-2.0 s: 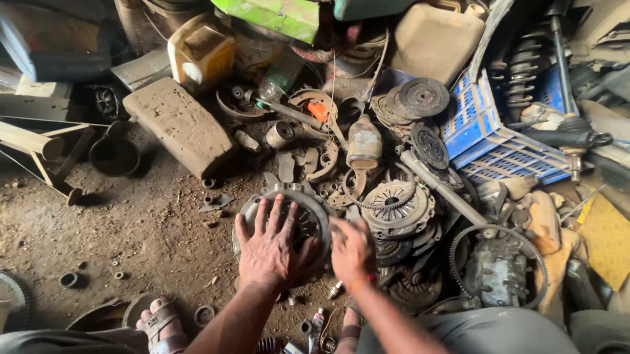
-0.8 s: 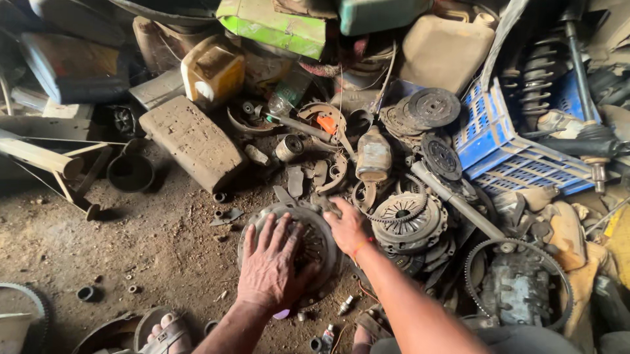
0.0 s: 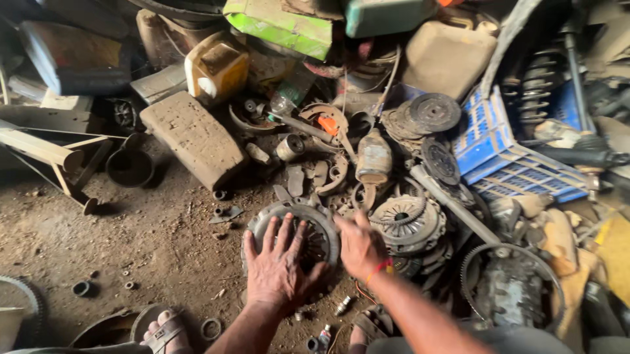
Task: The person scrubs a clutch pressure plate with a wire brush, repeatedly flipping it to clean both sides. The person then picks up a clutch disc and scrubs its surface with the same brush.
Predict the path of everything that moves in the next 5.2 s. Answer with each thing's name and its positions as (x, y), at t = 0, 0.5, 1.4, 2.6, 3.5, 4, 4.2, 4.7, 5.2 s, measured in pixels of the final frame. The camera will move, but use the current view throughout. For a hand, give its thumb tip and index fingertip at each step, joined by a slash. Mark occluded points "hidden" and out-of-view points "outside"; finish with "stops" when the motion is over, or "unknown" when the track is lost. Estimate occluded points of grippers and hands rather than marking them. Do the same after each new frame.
round metal clutch pressure plate: (292, 248) (296, 249) (293, 243) (295, 245) (294, 245) (302, 244) (312, 244) (338, 230) (307, 235)
dirty grey-brown rag: (346, 216) (353, 281) (305, 265) (303, 235) (326, 261) (378, 260) (392, 251) (435, 225) (419, 230)
left hand: (322, 264)/(300, 219) (324, 270)/(303, 222) (257, 236)/(245, 233) (241, 236)/(268, 238) (256, 224)/(260, 229) (267, 215)/(267, 217) (300, 214)/(289, 210) (373, 219)/(374, 207) (318, 299)/(340, 259)
right hand: (345, 233)/(337, 219) (367, 255)/(360, 243) (306, 287)/(295, 280) (309, 238)/(302, 221) (327, 268)/(316, 260) (383, 263)/(379, 244) (406, 238)/(400, 224) (448, 212)/(451, 200) (431, 217)/(430, 204)

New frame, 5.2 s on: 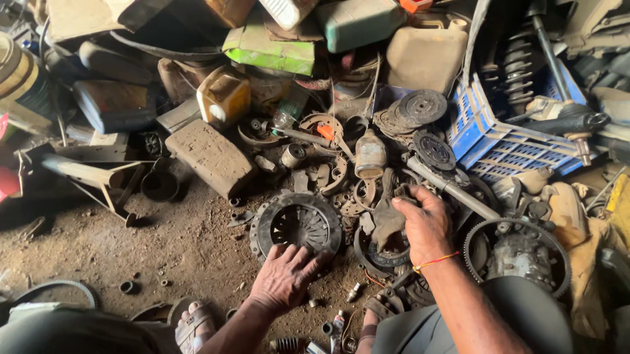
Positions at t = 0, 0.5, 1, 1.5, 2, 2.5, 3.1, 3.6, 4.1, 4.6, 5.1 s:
round metal clutch pressure plate: (297, 231) (299, 234) (296, 232) (289, 244) (290, 246) (288, 245) (292, 243) (288, 244) (296, 245) (299, 247) (296, 251)
dirty grey-brown rag: (387, 214) (373, 225) (367, 217) (321, 228) (290, 204) (281, 198) (276, 261) (273, 255) (287, 266) (302, 273) (334, 243)
left hand: (306, 285)/(324, 248) (302, 283)/(305, 232) (261, 257)/(241, 259) (240, 237)/(257, 239) (242, 233)/(259, 235) (233, 229)/(255, 228) (244, 230)/(251, 230) (247, 228)/(255, 221) (256, 227)/(260, 224) (257, 226)/(259, 224) (271, 229)/(252, 231)
right hand: (395, 201)/(395, 191) (383, 208)/(381, 203) (382, 198)/(379, 193) (326, 238)/(327, 224) (260, 224)/(250, 220) (257, 240)/(249, 233) (292, 278)/(280, 278) (274, 276)/(264, 277) (290, 284)/(281, 279) (305, 286)/(300, 272) (331, 258)/(330, 246)

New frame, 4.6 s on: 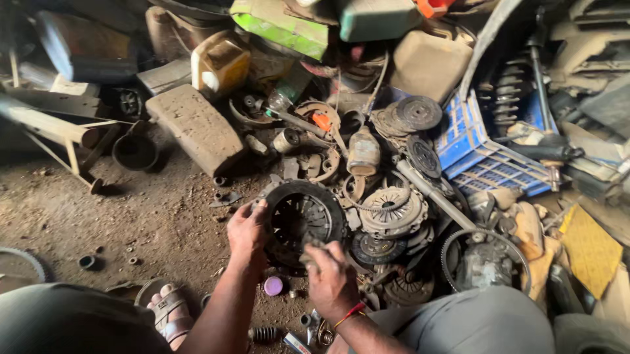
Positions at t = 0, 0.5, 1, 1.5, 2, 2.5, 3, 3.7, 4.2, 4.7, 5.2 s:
dirty grey-brown rag: (311, 250) (340, 223) (349, 224) (325, 176) (348, 227) (332, 190) (354, 219) (355, 224) (357, 209) (324, 178) (335, 184)
left hand: (263, 200)/(262, 198) (279, 205)/(255, 205) (329, 227)/(316, 195) (327, 229)/(322, 204) (331, 232)/(324, 202) (327, 233)/(320, 212) (346, 252)/(327, 211) (343, 263)/(321, 212) (339, 267)/(335, 219) (335, 268)/(334, 219) (336, 269)/(334, 226)
right hand: (314, 263)/(309, 249) (337, 238)/(336, 226) (342, 226)/(342, 224) (320, 179)/(321, 175) (345, 228)/(348, 231) (331, 193)/(338, 188) (345, 224)/(367, 217) (353, 227)/(370, 222) (356, 216)/(356, 214) (325, 180)/(322, 172) (333, 190)/(328, 185)

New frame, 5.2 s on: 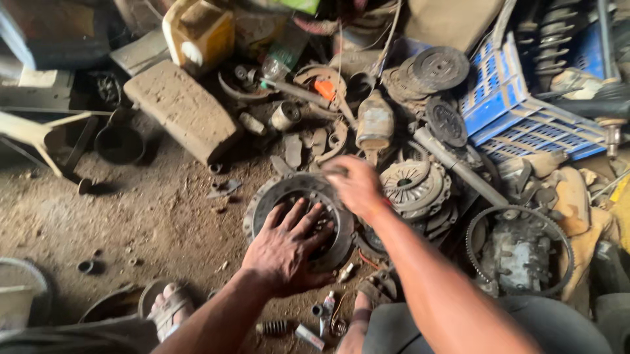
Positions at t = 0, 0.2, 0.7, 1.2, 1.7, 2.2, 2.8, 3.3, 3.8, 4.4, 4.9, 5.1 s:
dirty grey-brown rag: (333, 171) (294, 165) (361, 229) (355, 207) (358, 221) (350, 213) (280, 170) (306, 172) (278, 177) (245, 158) (328, 166) (282, 183)
left hand: (332, 281)/(330, 225) (334, 280)/(330, 224) (333, 275)/(326, 217) (317, 291)/(328, 233) (340, 274)/(323, 211) (336, 272)/(321, 217) (329, 277)/(320, 228) (329, 278)/(321, 224) (329, 271)/(319, 226) (335, 273)/(322, 226) (327, 279)/(320, 229) (326, 269)/(317, 222)
right hand: (331, 179)/(324, 172) (300, 170)/(290, 168) (362, 228)/(363, 218) (347, 213)/(359, 198) (351, 230)/(351, 222) (345, 220)/(352, 212) (288, 177)/(275, 173) (320, 180)/(306, 174) (294, 182)/(276, 178) (268, 178)/(243, 185) (347, 167)/(330, 162) (291, 192)/(271, 194)

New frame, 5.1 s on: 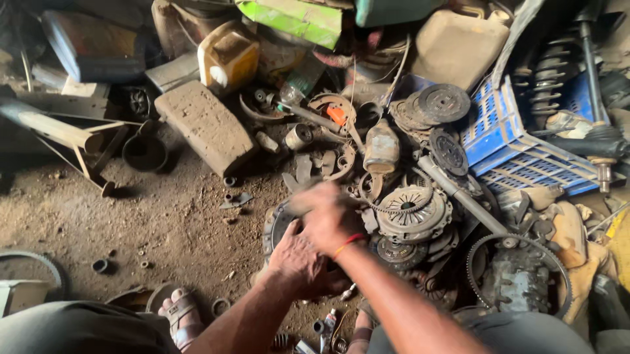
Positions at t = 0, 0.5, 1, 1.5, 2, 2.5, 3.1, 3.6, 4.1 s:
round metal clutch pressure plate: (307, 244) (315, 237) (317, 231) (310, 236) (314, 236) (313, 233) (320, 234) stops
dirty grey-brown rag: (303, 195) (378, 250) (386, 205) (298, 243) (305, 218) (315, 203) (358, 202) (304, 220) (306, 209)
left hand: (341, 278)/(332, 234) (350, 283)/(342, 229) (264, 213)/(243, 219) (274, 229)/(255, 237) (283, 226)/(274, 232) (281, 222)/(271, 230) (263, 206)/(256, 219) (285, 212)/(273, 216) (290, 203)/(276, 209)
right hand: (311, 204)/(292, 205) (387, 244)/(376, 240) (399, 198)/(397, 186) (307, 252)/(299, 247) (302, 223)/(305, 210) (324, 198)/(318, 194) (376, 196)/(364, 182) (311, 225)/(302, 214) (318, 217)/(307, 214)

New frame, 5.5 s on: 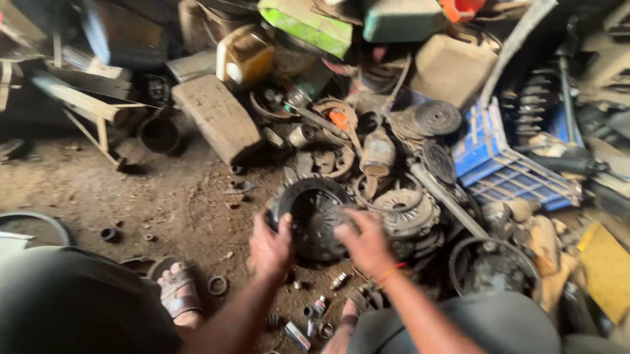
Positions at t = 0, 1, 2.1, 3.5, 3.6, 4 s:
dirty grey-brown rag: (333, 226) (324, 221) (303, 205) (298, 245) (320, 230) (313, 230)
left hand: (286, 217)/(267, 215) (282, 205)/(268, 216) (282, 205)/(274, 210) (269, 204)/(265, 209) (272, 204)/(264, 208) (275, 201)/(264, 205)
right hand: (341, 229)/(344, 211) (345, 222)/(333, 229) (307, 211)/(304, 199) (313, 240)/(299, 239) (338, 232)/(327, 238) (318, 242)/(313, 235)

